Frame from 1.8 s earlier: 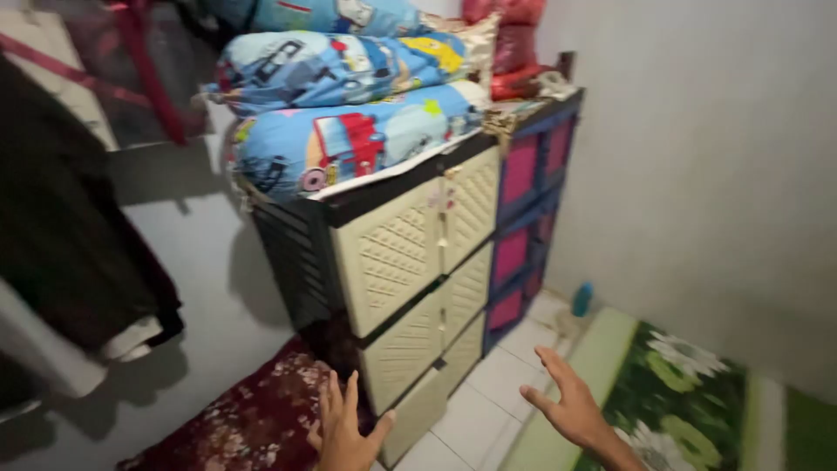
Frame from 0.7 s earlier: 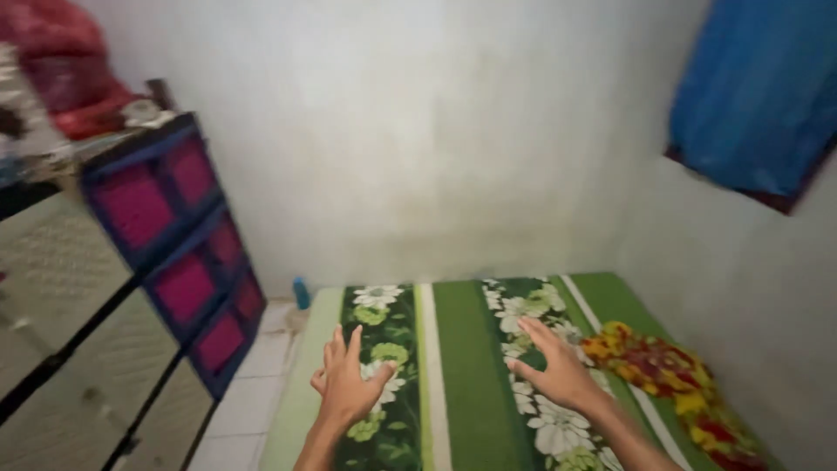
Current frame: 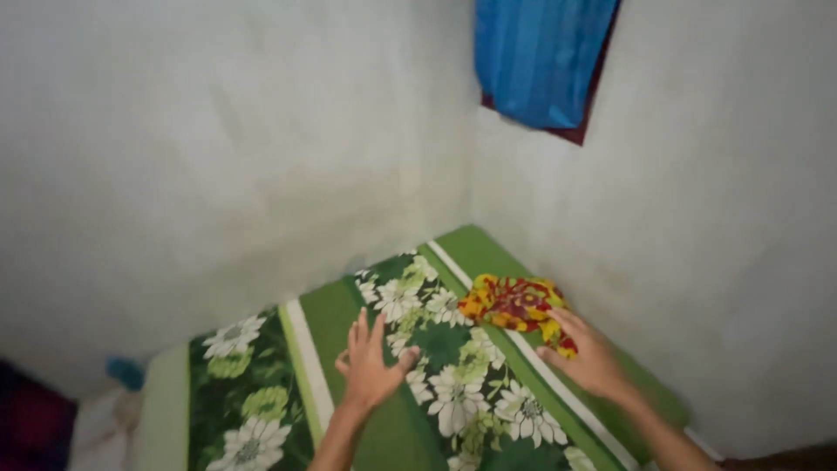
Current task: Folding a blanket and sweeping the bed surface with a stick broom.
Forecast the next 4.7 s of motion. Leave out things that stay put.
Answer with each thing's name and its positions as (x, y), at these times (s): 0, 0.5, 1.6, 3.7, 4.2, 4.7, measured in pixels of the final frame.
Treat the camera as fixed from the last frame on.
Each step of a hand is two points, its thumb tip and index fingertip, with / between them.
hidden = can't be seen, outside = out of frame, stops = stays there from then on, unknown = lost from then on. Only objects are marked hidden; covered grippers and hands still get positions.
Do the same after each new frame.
red and yellow floral blanket: (517, 306) (517, 306) (517, 306) (520, 306) (519, 318) (500, 333)
left hand: (416, 352)/(380, 314) (477, 327)/(449, 291) (518, 315)/(498, 289) unknown
right hand: (538, 347)/(550, 307) (607, 351)/(624, 316) (609, 330)/(617, 307) (541, 338)/(549, 320) (514, 340)/(515, 327) (474, 348)/(477, 343)

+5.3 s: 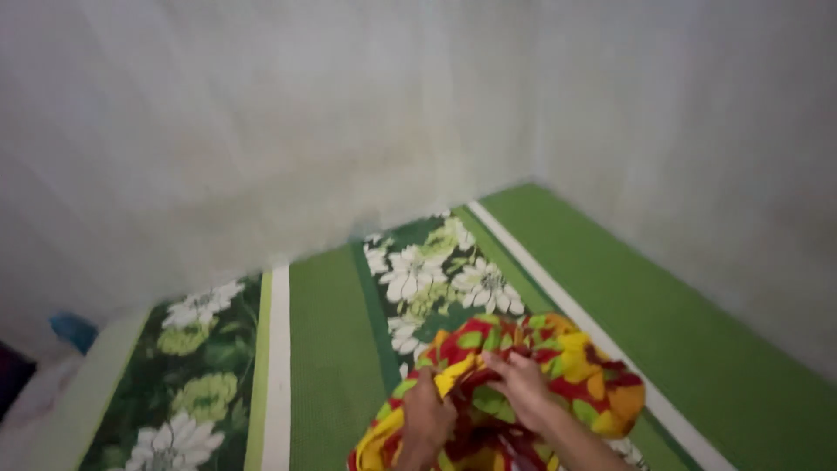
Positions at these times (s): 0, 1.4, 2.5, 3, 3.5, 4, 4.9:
red and yellow floral blanket: (504, 386) (300, 350) (241, 408) outside outside (255, 442) (206, 439)
left hand: (446, 393)/(437, 373) (51, 385)/(48, 363) outside/(11, 342) (135, 288)/(100, 280) (78, 289)/(67, 236) (86, 373)/(85, 344) outside
right hand: (487, 354)/(485, 356) (520, 185)/(520, 168) (438, 177)/(420, 165) (185, 301)/(190, 196) (206, 297)/(230, 303) (268, 237)/(305, 252) (468, 335)/(455, 321)

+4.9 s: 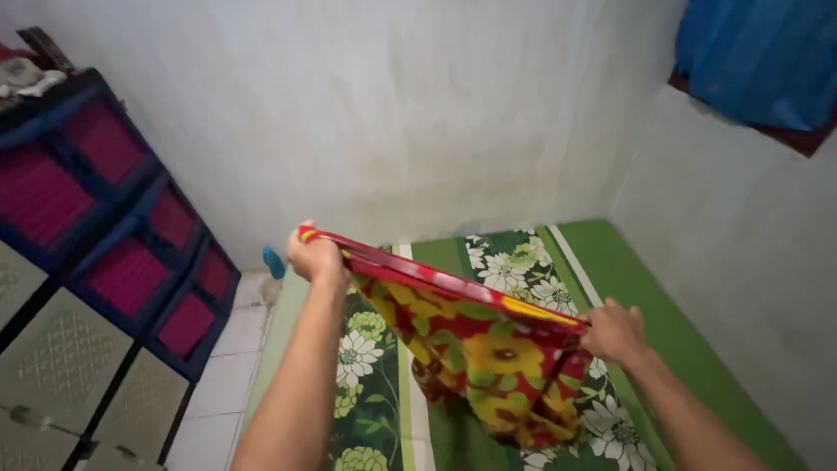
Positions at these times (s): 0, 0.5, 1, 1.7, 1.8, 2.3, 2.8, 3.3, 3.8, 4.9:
red and yellow floral blanket: (484, 353) (485, 375) (484, 406) (474, 381) (474, 386) (487, 424) (487, 425) (485, 424) (495, 426) (495, 429)
left hand: (316, 234)/(311, 223) (358, 247)/(355, 222) (466, 323)/(480, 310) (393, 308)/(397, 296) (391, 308)/(392, 306) (496, 354)/(493, 322) (489, 359)/(500, 352) (470, 356)/(479, 370) (477, 349)/(488, 344) (485, 354)/(486, 333)
right hand: (588, 337)/(578, 329) (555, 303)/(553, 306) (507, 333)/(513, 324) (550, 339)/(545, 336) (548, 340)/(540, 335) (505, 358)/(500, 354) (502, 357)/(498, 349) (516, 341)/(508, 339) (498, 352)/(487, 343) (493, 343)/(486, 332)

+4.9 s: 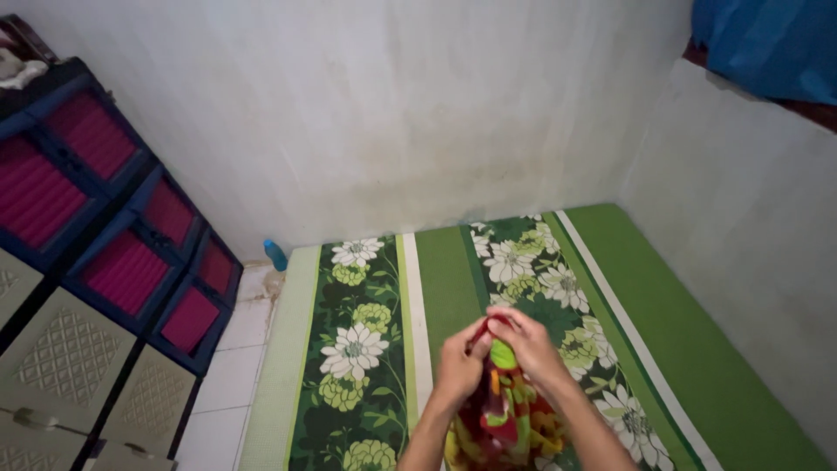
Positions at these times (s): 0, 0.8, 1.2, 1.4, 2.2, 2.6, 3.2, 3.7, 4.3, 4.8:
red and yellow floral blanket: (500, 412) (512, 387) (504, 407) (497, 409) (497, 397) (490, 406) (494, 399) (504, 379) (516, 316) (473, 307)
left hand: (488, 338)/(489, 317) (372, 378)/(372, 357) (337, 361)/(336, 354) (345, 354)/(358, 352) (303, 362)/(292, 371) (321, 351)/(317, 365) (356, 336)/(338, 323) (484, 307)/(477, 276) (498, 324)/(492, 297) (314, 273)/(314, 251)
right hand: (496, 326)/(489, 315) (665, 283)/(650, 291) (657, 278)/(649, 288) (631, 283)/(624, 295) (753, 275)/(743, 278) (678, 261)/(674, 274) (643, 260)/(643, 271) (507, 315)/(495, 311) (549, 213)/(523, 193) (653, 192)/(647, 172)

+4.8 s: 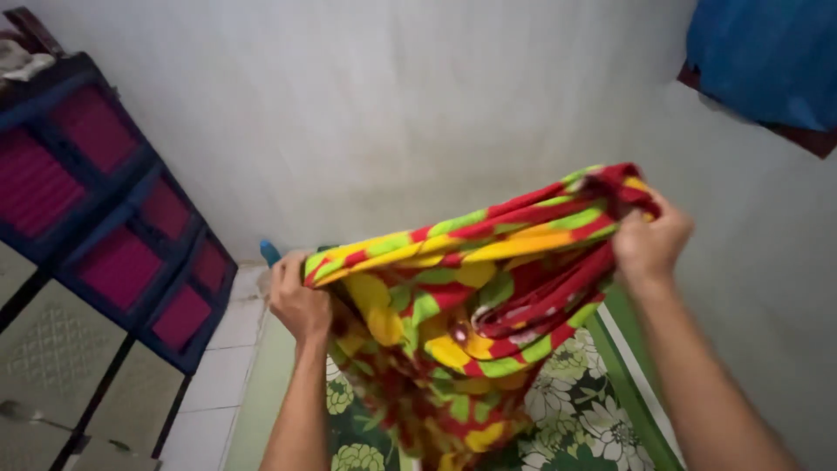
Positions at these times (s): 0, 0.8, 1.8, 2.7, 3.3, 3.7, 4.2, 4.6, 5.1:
red and yellow floral blanket: (464, 314) (483, 363) (488, 395) (487, 359) (488, 356) (500, 373) (504, 395) (498, 395) (496, 402)
left hand: (307, 276)/(308, 255) (378, 339)/(378, 327) (471, 324)/(473, 312) (471, 276)/(469, 267) (433, 343)/(429, 336) (444, 344)/(445, 347) (486, 357)/(479, 335) (472, 339)/(463, 334) (495, 352)/(481, 338)
right hand: (643, 205)/(638, 185) (608, 266)/(597, 252) (517, 299)/(511, 299) (524, 258)/(513, 245) (557, 263)/(546, 251) (539, 285)/(521, 276) (510, 308)/(496, 306) (516, 314)/(509, 317) (508, 321)/(504, 319)

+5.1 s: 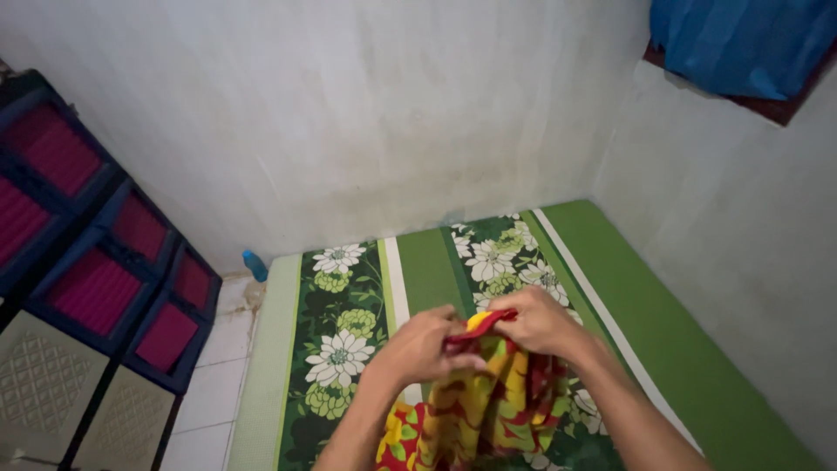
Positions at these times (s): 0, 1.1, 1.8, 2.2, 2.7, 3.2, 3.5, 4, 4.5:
red and yellow floral blanket: (484, 406) (481, 288) (442, 283) (463, 289) (448, 268) (464, 288) (461, 295) (472, 334) (442, 306)
left hand: (479, 356)/(464, 343) (462, 201)/(454, 182) (243, 238)/(232, 246) (302, 286)/(283, 262) (322, 246)/(317, 238) (308, 261)/(311, 260) (351, 297)/(351, 285) (315, 307)/(323, 307) (295, 291)/(293, 283)
right hand: (491, 323)/(487, 322) (491, 193)/(486, 194) (603, 239)/(609, 218) (647, 203)/(637, 206) (598, 221)/(597, 223) (597, 210)/(583, 221) (565, 263)/(563, 263) (584, 255)/(591, 267) (624, 222)/(615, 224)

